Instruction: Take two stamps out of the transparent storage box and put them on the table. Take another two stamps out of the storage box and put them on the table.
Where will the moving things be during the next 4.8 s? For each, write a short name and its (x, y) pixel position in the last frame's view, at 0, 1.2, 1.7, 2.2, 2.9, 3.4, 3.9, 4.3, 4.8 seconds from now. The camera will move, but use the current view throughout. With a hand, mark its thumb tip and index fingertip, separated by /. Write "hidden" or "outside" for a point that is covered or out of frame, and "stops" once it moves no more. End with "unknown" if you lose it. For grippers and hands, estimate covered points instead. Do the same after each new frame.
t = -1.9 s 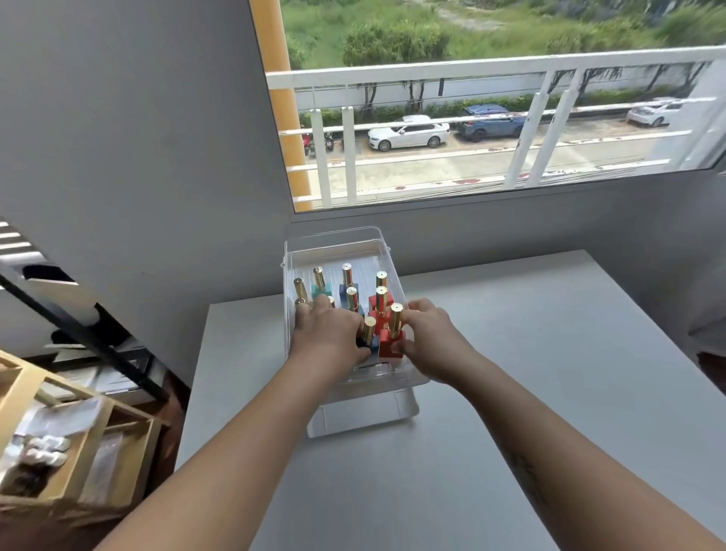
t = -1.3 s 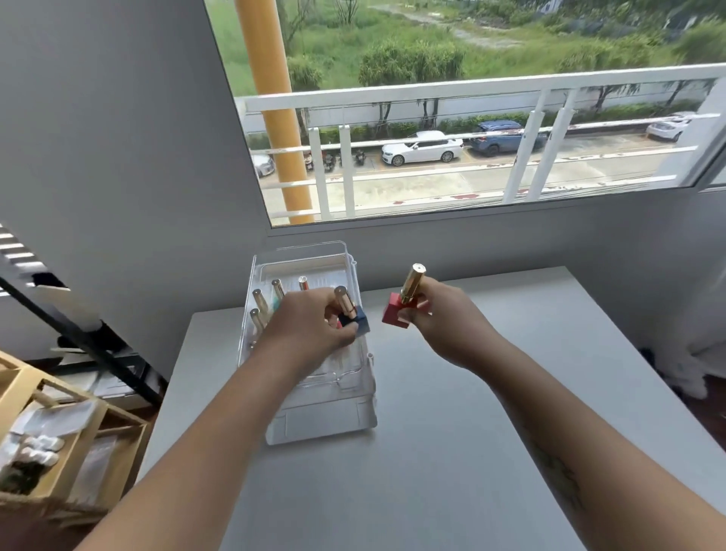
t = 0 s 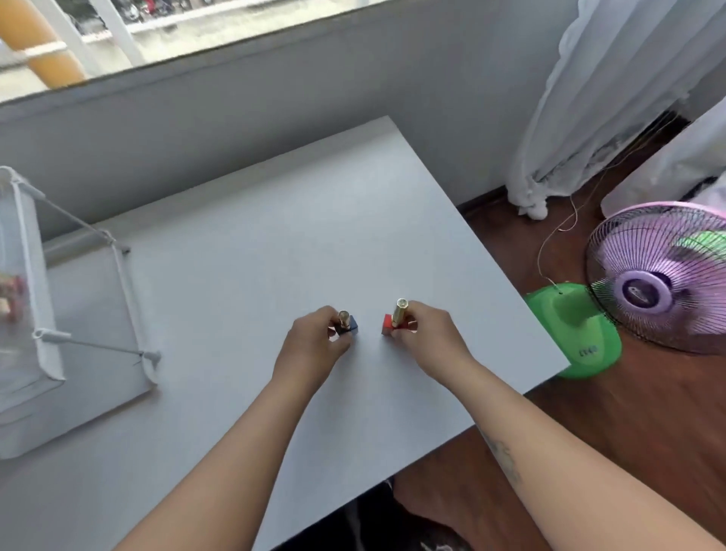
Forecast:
white stamp with gold rod: hidden outside outside outside outside outside (37, 258) (183, 328) (217, 371)
cyan stamp with gold rod: hidden outside outside outside outside outside (136, 228) (233, 312) (270, 354)
left hand: (349, 334)/(347, 335) (69, 265)/(31, 219) outside outside outside outside (70, 262)/(58, 249) (198, 328)/(190, 324) (229, 371)/(220, 370)
right hand: (400, 333)/(397, 332) (153, 242)/(151, 166) outside outside outside outside (138, 237)/(132, 226) (231, 317)/(236, 314) (271, 357)/(274, 356)

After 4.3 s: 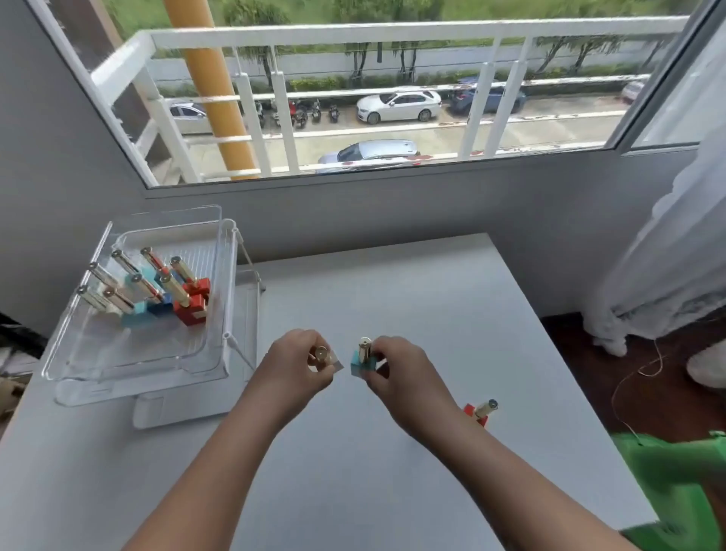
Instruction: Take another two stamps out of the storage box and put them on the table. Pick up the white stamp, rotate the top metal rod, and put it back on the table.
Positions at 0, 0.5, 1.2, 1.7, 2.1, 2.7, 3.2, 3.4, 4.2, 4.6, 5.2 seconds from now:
white stamp with gold rod: (328, 361) (319, 407) (319, 417) (319, 417) (311, 419) (313, 398) (306, 397) (310, 393) (309, 389) (323, 385) (356, 378)
cyan stamp with gold rod: (363, 360) (363, 407) (368, 413) stops
left hand: (333, 365)/(331, 360) (327, 411)/(322, 407) (318, 428)/(314, 407) (319, 434)/(317, 413) (322, 421)/(318, 418) (315, 410)/(314, 400) (312, 406)/(317, 391) (310, 403)/(310, 391) (306, 392)/(314, 380) (318, 388)/(326, 376) (351, 378)/(356, 366)
right hand: (363, 364)/(366, 362) (366, 410)/(367, 410) (372, 442)/(391, 417) (355, 486)/(377, 449) (356, 488)/(379, 449) (354, 434)/(355, 423) (318, 363)/(319, 345) (327, 364)/(327, 351) (341, 361)/(341, 355) (354, 358)/(348, 342) (378, 339)/(375, 335)

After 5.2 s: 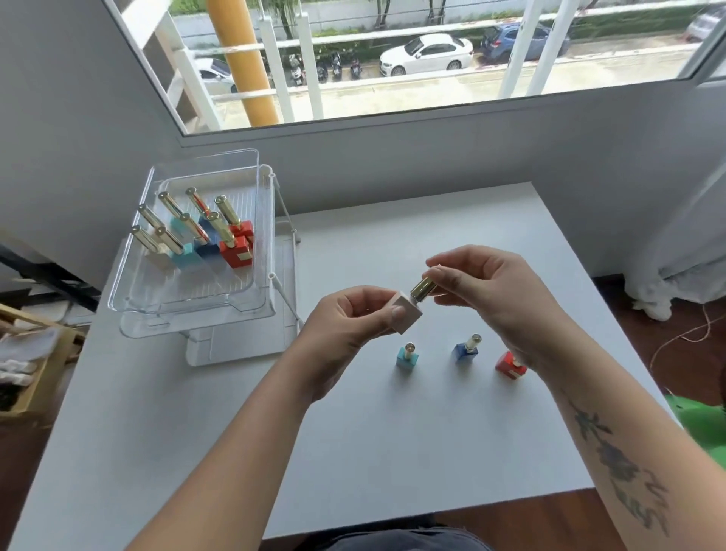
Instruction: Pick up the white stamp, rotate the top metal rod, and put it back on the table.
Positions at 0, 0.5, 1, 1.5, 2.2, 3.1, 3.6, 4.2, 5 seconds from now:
white stamp with gold rod: (406, 310) (435, 301) (437, 299) (437, 305) (438, 307) (434, 308) (431, 307) (424, 303) (360, 323)
left hand: (402, 309)/(405, 301) (435, 300)/(437, 292) (433, 301)/(436, 291) (437, 306)/(437, 298) (434, 310)/(435, 300) (434, 311)/(434, 300) (429, 310)/(428, 300) (427, 304)/(424, 293) (319, 388)/(309, 369)
right hand: (430, 271)/(426, 268) (459, 259)/(455, 257) (459, 252)/(458, 256) (462, 265)/(456, 267) (466, 267)/(455, 255) (453, 269)/(446, 260) (450, 260)/(444, 252) (439, 265)/(432, 259) (360, 306)/(355, 302)

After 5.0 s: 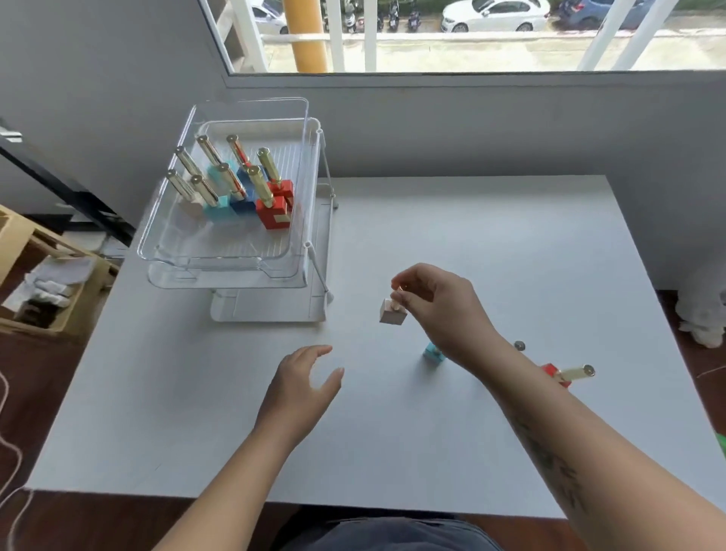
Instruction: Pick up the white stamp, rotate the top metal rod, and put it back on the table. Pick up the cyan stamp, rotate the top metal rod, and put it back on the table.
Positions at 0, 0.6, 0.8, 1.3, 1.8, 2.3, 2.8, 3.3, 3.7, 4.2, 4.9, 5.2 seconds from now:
white stamp with gold rod: (394, 310) (358, 330) stops
cyan stamp with gold rod: (433, 353) (433, 353) (433, 353) (433, 353) (433, 353) (436, 351) (431, 330) (405, 325) (388, 322) (390, 320) (447, 323) (470, 326)
left hand: (340, 369)/(331, 347) (299, 404)/(287, 362) (297, 405)/(285, 362) (327, 410)/(325, 365) (423, 377)/(419, 336) (436, 358)/(435, 353) (433, 343)/(431, 328) (406, 334)/(408, 321) (390, 331)/(391, 319) (392, 330)/(393, 317) (448, 333)/(448, 320) (471, 336)/(468, 323)
right hand: (398, 293)/(393, 289) (359, 322)/(353, 319) (353, 324)/(350, 311) (421, 419)/(428, 397) (456, 428)/(472, 388) (460, 436)/(475, 390) (467, 325)/(466, 314) (423, 292)/(429, 283) (415, 285)/(412, 275) (409, 282)/(411, 273) (469, 280)/(464, 264) (483, 280)/(481, 272)

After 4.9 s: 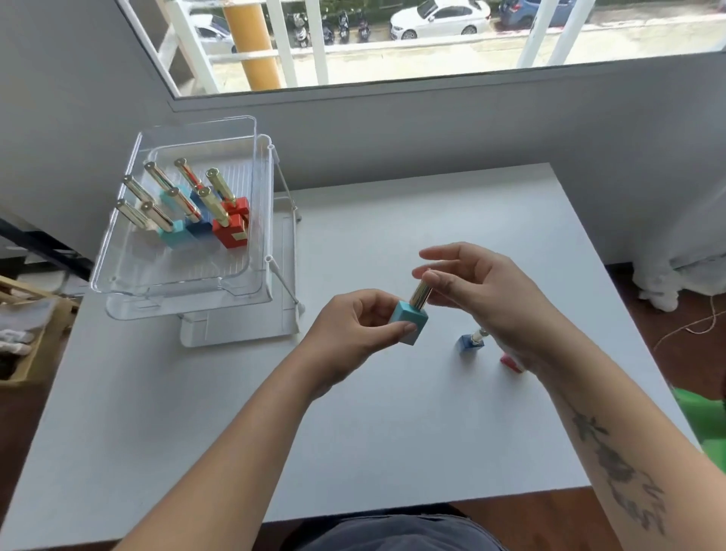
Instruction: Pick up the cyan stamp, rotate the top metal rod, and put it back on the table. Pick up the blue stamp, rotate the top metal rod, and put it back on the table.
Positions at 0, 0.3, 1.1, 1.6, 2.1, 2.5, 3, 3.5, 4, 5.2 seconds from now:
cyan stamp with gold rod: (410, 317) (431, 317) (440, 324) (434, 321) (429, 316) (415, 318) (399, 316) (373, 333) (356, 336) (367, 337)
left hand: (413, 327)/(412, 314) (434, 326)/(430, 314) (440, 332)/(435, 320) (436, 331)/(431, 317) (430, 320)/(428, 309) (418, 324)/(413, 313) (404, 328)/(391, 310) (312, 417)/(292, 384) (307, 430)/(290, 394) (466, 358)/(459, 330)
right hand: (425, 273)/(419, 259) (437, 272)/(435, 264) (449, 283)/(453, 279) (442, 278)/(434, 269) (436, 276)/(429, 274) (419, 284)/(412, 274) (401, 292)/(394, 282) (372, 326)/(365, 321) (357, 332)/(350, 325) (466, 433)/(471, 401)

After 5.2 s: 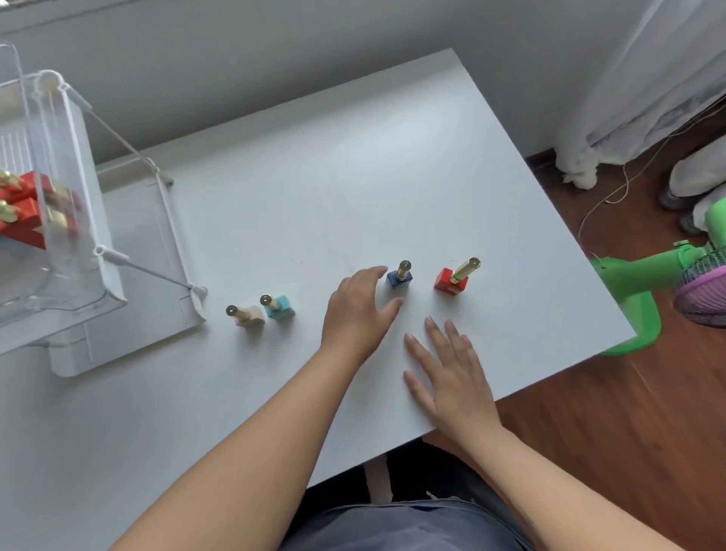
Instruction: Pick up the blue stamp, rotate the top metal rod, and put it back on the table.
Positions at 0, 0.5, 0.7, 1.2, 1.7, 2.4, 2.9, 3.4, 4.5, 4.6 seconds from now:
dark blue stamp with gold rod: (399, 276) (394, 280) (378, 283) (330, 308) (310, 313) (306, 312) (315, 309) (312, 306) (335, 305) (340, 305)
left hand: (396, 298)/(384, 269) (402, 282)/(396, 281) (387, 290)/(379, 283) (327, 313)/(328, 299) (308, 321)/(311, 307) (306, 321)/(309, 302) (315, 320)/(317, 300) (312, 316)/(313, 299) (331, 308)/(330, 297) (337, 309)/(334, 299)
right hand: (411, 372)/(412, 338) (416, 370)/(413, 340) (416, 326)/(408, 321) (337, 257)/(324, 237) (321, 251)/(307, 236) (295, 251)/(311, 242) (301, 249)/(312, 230) (312, 251)/(303, 235) (329, 258)/(319, 259) (336, 259)/(325, 262)

